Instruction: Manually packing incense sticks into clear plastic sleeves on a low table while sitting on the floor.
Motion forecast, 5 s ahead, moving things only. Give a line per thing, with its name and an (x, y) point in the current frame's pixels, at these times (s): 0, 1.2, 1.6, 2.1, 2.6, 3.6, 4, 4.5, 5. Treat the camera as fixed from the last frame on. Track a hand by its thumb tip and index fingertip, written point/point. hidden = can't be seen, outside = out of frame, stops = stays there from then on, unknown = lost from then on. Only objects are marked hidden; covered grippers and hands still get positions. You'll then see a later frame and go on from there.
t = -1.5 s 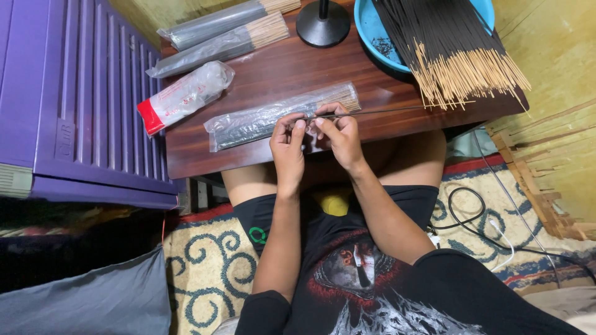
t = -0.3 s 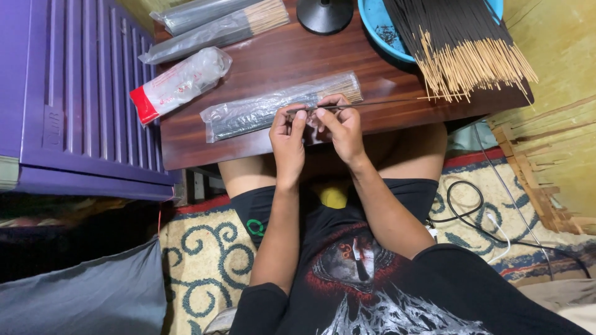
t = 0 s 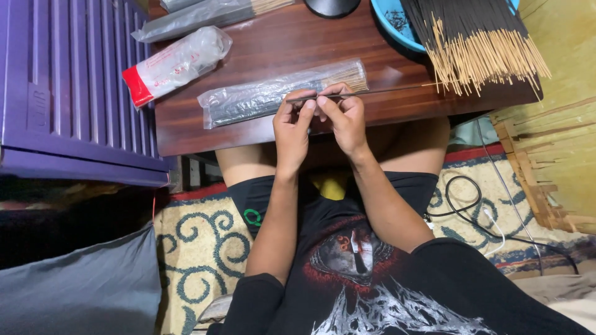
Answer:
black incense stick: (374, 91) (355, 94) (348, 95) (344, 96) (328, 91) (328, 92) (314, 94) (307, 98) (300, 98)
left hand: (316, 101)/(316, 92) (304, 105)/(304, 97) (311, 108)/(309, 95) (307, 107)/(305, 96) (307, 104)/(303, 91) (308, 102)/(307, 90) (308, 102)/(310, 95) (315, 102)/(315, 95) (316, 102)/(316, 95)
right hand: (321, 98)/(320, 95) (318, 103)/(318, 94) (320, 104)/(321, 98) (326, 102)/(327, 95) (332, 94)/(333, 88) (328, 96)/(329, 89) stops

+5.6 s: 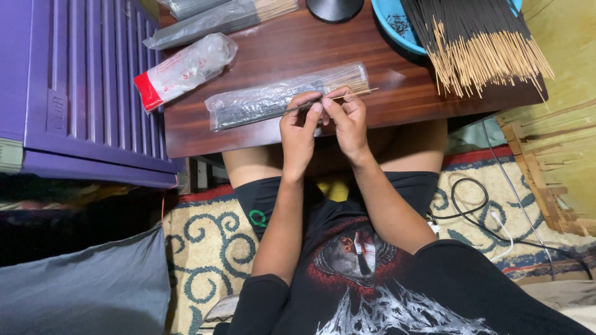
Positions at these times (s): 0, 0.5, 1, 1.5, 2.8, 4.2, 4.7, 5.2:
black incense stick: (299, 108) (295, 110) (297, 108) (294, 110) (318, 100) (344, 97) (347, 95) (352, 94)
left hand: (323, 107)/(323, 100) (323, 108)/(324, 98) (321, 107)/(322, 99) (321, 105)/(317, 103) (320, 105)/(318, 101) (302, 102)/(304, 103) (300, 101)/(303, 99) (299, 101)/(300, 98)

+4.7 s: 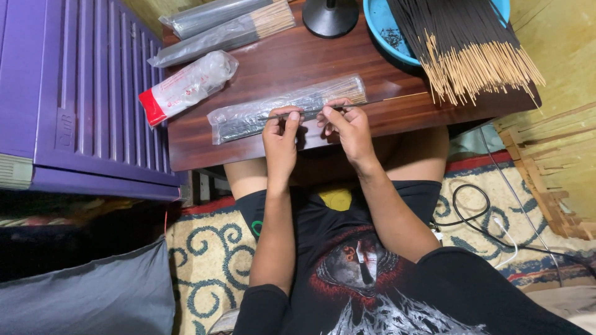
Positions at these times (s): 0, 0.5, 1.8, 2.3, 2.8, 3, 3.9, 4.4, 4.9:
black incense stick: (343, 107) (347, 105) (352, 107) (354, 108) (355, 106) (357, 104) (344, 101) (325, 93) (347, 79)
left hand: (298, 114)/(300, 112) (296, 114)/(297, 111) (296, 115)/(295, 112) (296, 116)/(296, 112) (296, 115)/(295, 111) (298, 115)/(297, 111) (280, 115)/(280, 109) (252, 111)/(250, 105) (262, 93)/(261, 81)
right hand: (327, 109)/(326, 107) (329, 108)/(329, 107) (330, 109)/(330, 109) (329, 109)/(328, 111) (324, 111)/(324, 111) (327, 108)/(326, 108) (329, 107)/(325, 103) (355, 90)/(353, 80) (432, 71)/(425, 63)

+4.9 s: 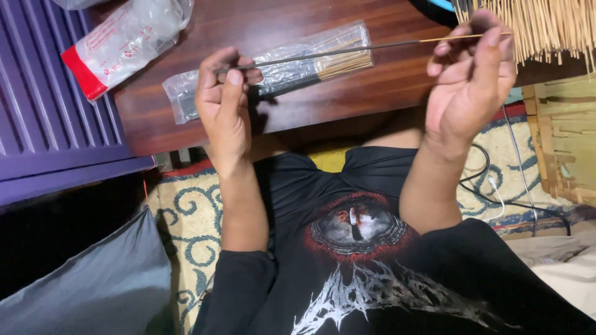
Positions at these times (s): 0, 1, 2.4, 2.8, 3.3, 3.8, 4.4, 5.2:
black incense stick: (363, 47) (466, 33) (411, 27) (340, 44) hidden hidden hidden hidden
clear plastic sleeve partly filled with incense sticks: (270, 73) (257, 85) (259, 86) (265, 81) (264, 84) (264, 81) (265, 77) (262, 86)
left hand: (236, 73)/(231, 49) (264, 73)/(262, 69) (260, 77)/(258, 74) (263, 74)/(262, 70) (267, 74)/(271, 74) (271, 70)/(273, 69) (272, 70)/(272, 65) (262, 80)/(258, 67)
right hand: (495, 37)/(485, 19) outside/(581, 32) (516, 15)/outside (413, 12)/outside (357, 38)/(349, 24) (349, 50)/(349, 27) (349, 49)/(359, 16) (346, 37)/(344, 48)

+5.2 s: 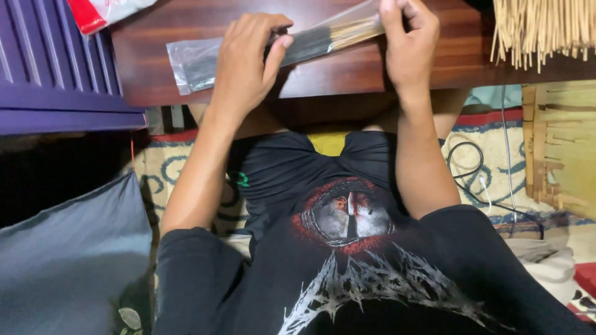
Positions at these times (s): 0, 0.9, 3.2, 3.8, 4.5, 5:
clear plastic sleeve partly filled with incense sticks: (284, 48) (295, 47) (298, 31) stops
black incense stick: hidden hidden hidden hidden (524, 40) (393, 55)
left hand: (290, 39)/(287, 23) (241, 24)/(213, 38) outside outside outside (285, 22)/outside
right hand: (388, 6)/(382, 18) (412, 5)/(400, 8) outside outside (528, 41)/(539, 11) (428, 71)/(425, 48)

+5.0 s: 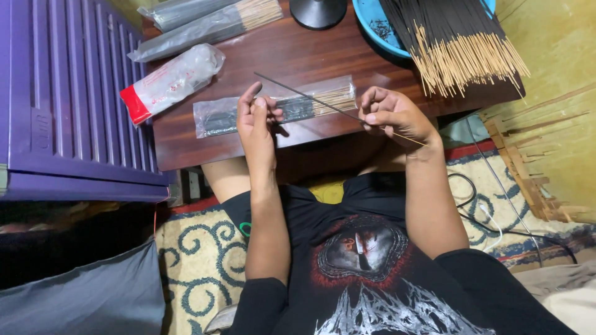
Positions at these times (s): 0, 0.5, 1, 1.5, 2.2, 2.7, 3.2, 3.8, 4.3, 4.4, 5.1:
black incense stick: (340, 111) (328, 126) (330, 128) (338, 96) (343, 88) (345, 88) (346, 91) (336, 93) (321, 96) (321, 95) (337, 95)
left hand: (260, 99)/(257, 83) (255, 107)/(261, 95) (246, 110)/(250, 102) (253, 111)/(251, 103) (279, 111)/(277, 102) (284, 112)/(281, 102) (287, 111)/(285, 101) (278, 112)/(277, 102) (283, 113)/(282, 106) stops
right hand: (366, 117)/(362, 104) (358, 131)/(351, 117) (361, 130)/(353, 115) (319, 120)/(312, 102) (293, 105)/(293, 99) (294, 106)/(294, 100) (296, 106)/(296, 100) (298, 107)/(295, 99) (295, 108)/(293, 102) (297, 108)/(294, 102) (299, 109)/(298, 101)

